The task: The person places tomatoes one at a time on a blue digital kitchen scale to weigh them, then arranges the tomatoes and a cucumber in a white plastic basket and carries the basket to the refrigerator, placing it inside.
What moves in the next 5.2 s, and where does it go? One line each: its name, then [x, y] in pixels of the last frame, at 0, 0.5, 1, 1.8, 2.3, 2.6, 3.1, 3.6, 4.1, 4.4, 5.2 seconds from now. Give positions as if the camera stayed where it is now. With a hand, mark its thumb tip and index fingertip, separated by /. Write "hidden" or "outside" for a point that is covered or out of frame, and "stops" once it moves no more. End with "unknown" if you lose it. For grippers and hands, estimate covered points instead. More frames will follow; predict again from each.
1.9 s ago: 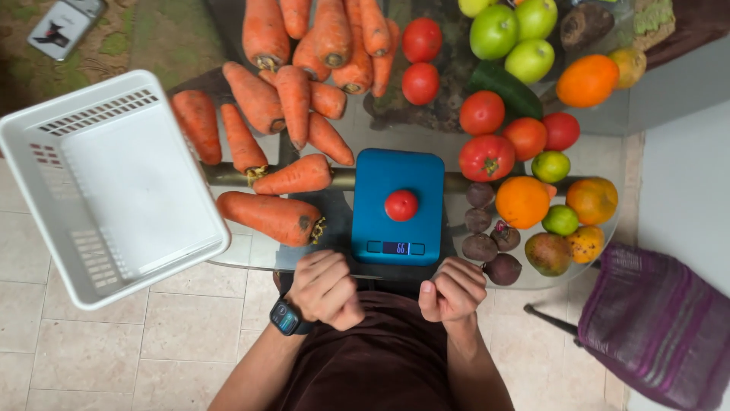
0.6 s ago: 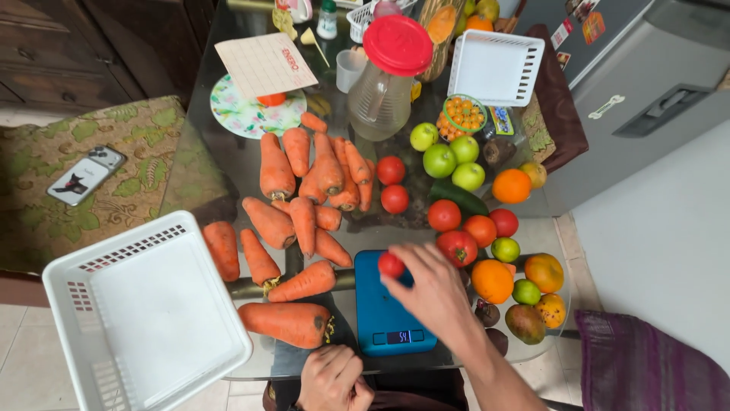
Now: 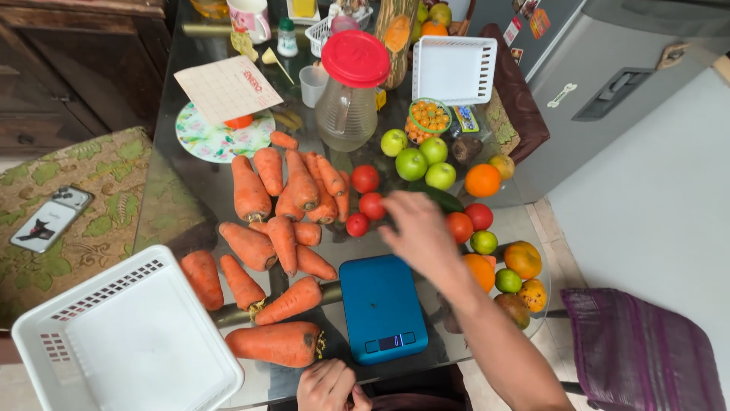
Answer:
large red tomato: [435, 247] [433, 246] [402, 295] [385, 300] [385, 300] [385, 300] [382, 298] [365, 200] stops
round red tomato: [423, 217] [423, 217] [423, 217] [423, 217] [423, 217] [423, 217] [423, 217] [423, 217] [423, 217] [425, 217] [384, 288]
right hand: [383, 229]/[379, 202] [424, 266]/[432, 228] [387, 323]/[405, 269] [442, 345]/[452, 356] [435, 368]/[448, 381] [419, 348]/[434, 349] [378, 322]/[377, 283] [362, 223]/[361, 182] [412, 207]/[416, 171] [418, 233]/[418, 206] [391, 322]/[379, 279]

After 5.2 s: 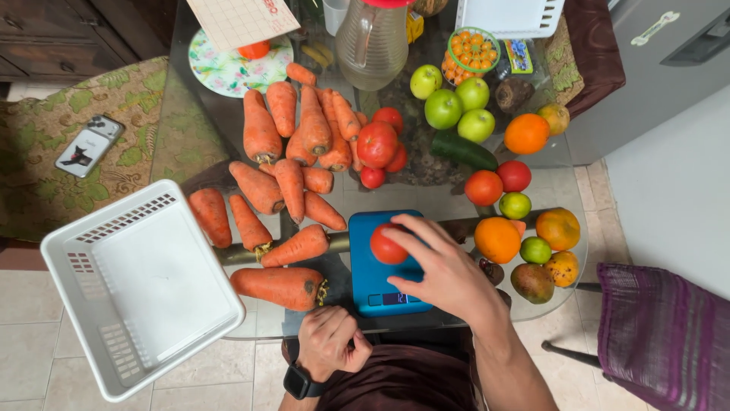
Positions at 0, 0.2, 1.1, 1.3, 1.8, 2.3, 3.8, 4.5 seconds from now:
round red tomato: [389, 243] [387, 245] [387, 245] [387, 244] [423, 171] stops
orange-red tomato: [484, 187] [484, 187] [484, 187] [484, 187] [484, 187] [482, 182] [386, 250] [386, 248]
right hand: [393, 278]/[384, 233] [433, 280]/[438, 266] [408, 270]/[410, 247] [381, 270]/[380, 233] [423, 191]/[417, 157] [468, 200]/[479, 166] [433, 314]/[440, 324] [379, 268]/[374, 233]

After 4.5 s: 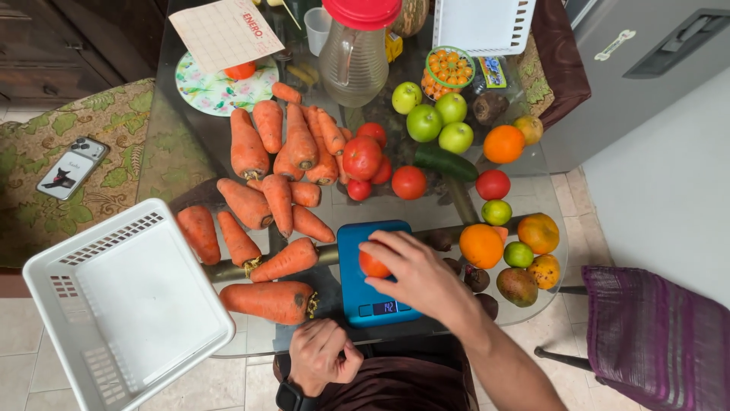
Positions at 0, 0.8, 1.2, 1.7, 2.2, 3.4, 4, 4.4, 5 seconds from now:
orange-red tomato: [375, 260] [405, 143] stops
deep red tomato: [493, 185] [493, 185] [492, 171] [379, 258] [377, 257] [377, 257] [377, 257] [380, 256] [441, 196]
right hand: [369, 280]/[363, 247] [465, 146]/[471, 138] [477, 186]/[488, 158] [384, 278]/[362, 249] [425, 333]/[433, 349] [422, 328]/[429, 344] [429, 320]/[436, 339] [372, 279]/[371, 242] [429, 212]/[435, 180]

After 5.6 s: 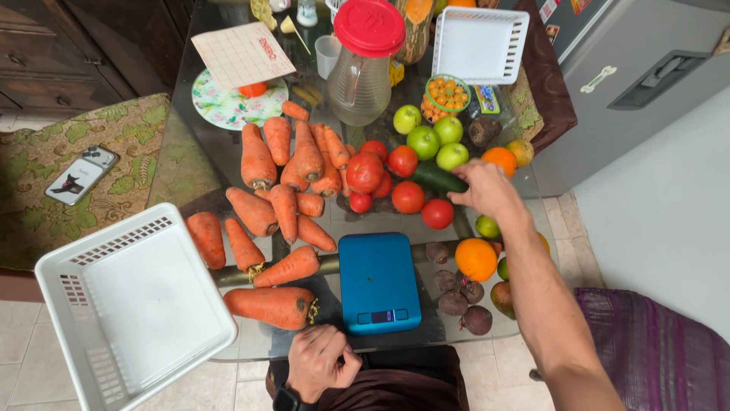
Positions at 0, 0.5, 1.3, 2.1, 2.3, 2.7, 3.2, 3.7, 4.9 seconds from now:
large red tomato: [364, 171] [364, 171] [364, 171] [364, 171] [364, 171] [364, 171] [364, 171] [364, 171] [376, 197]
cut green cucumber: [439, 178] [403, 247] [375, 262] [375, 262] [375, 262] [379, 266] [436, 239] [525, 286] [462, 304]
white plastic basket: [137, 308] [137, 308] [137, 308] [137, 308] [137, 308] [142, 304] [197, 295] [382, 290] [387, 291]
left hand: [344, 343]/[334, 359] [344, 346]/[335, 360] [342, 351]/[329, 367] [338, 347]/[324, 368] [289, 368]/[279, 368] [183, 380]/[188, 353] [227, 410]/[254, 369] [374, 371]/[386, 365] [384, 226]/[391, 170]
right hand: [449, 199]/[455, 170] [410, 266]/[410, 235] [421, 348]/[432, 368] [421, 343]/[437, 367] [421, 340]/[434, 354] [389, 279]/[391, 250] [431, 256]/[451, 227] [520, 304]/[543, 274] [454, 322]/[482, 293]

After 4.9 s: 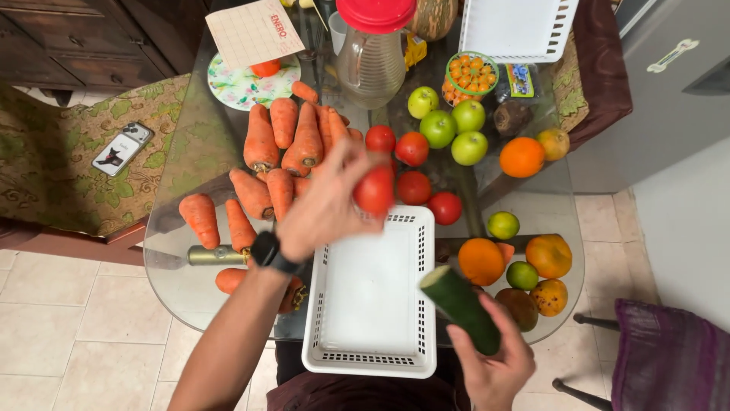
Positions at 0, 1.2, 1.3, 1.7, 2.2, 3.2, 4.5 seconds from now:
large red tomato: [374, 190] [401, 240] stops
round red tomato: [414, 187] [414, 187] [414, 187] [414, 187] [414, 187] [398, 217] [400, 286]
medium red tomato: [382, 177] [382, 177] [382, 177] [388, 158] [358, 227] hidden [357, 233]
cut green cucumber: [461, 309] [410, 320] [413, 316] [414, 315] [396, 329] [399, 332] [365, 345]
left hand: [381, 220]/[391, 161] [380, 197]/[360, 177] [379, 198]/[365, 169] [390, 182]/[373, 165] [352, 240]/[354, 215] [395, 239]/[393, 205] [398, 309]/[406, 273]
right hand: [451, 327]/[485, 300] [410, 332]/[419, 304] [413, 328]/[422, 300] [413, 329]/[422, 300] [396, 339]/[403, 314] [397, 342]/[409, 318] [447, 226]/[445, 181]

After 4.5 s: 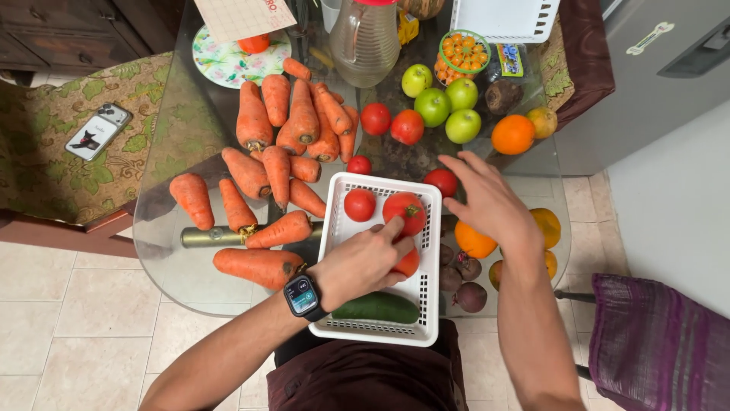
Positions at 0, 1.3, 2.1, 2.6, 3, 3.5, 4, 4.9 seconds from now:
small red tomato: [359, 166] [359, 166] [359, 166] [359, 166] [359, 166] [359, 166] [359, 166] [386, 144]
orange-red tomato: [407, 127] [407, 127] [407, 132] [362, 258] [347, 283] stops
deep red tomato: [440, 183] [438, 171] [346, 246] stops
medium red tomato: [375, 119] [375, 119] [375, 119] [375, 119] [375, 119] [382, 135] [382, 257] [384, 249]
left hand: [400, 283]/[407, 248] [363, 350]/[377, 301] [367, 352]/[377, 307] [365, 328]/[372, 311] [369, 329]/[372, 322] [368, 333]/[372, 313] [364, 336]/[372, 314] [378, 354]/[362, 322]
right hand: [446, 202]/[443, 158] [427, 191]/[429, 143] [412, 155]/[404, 121] [367, 279]/[360, 261] [398, 246]/[363, 239] [381, 155]/[377, 120] [400, 275]/[377, 256] [373, 155]/[381, 132]

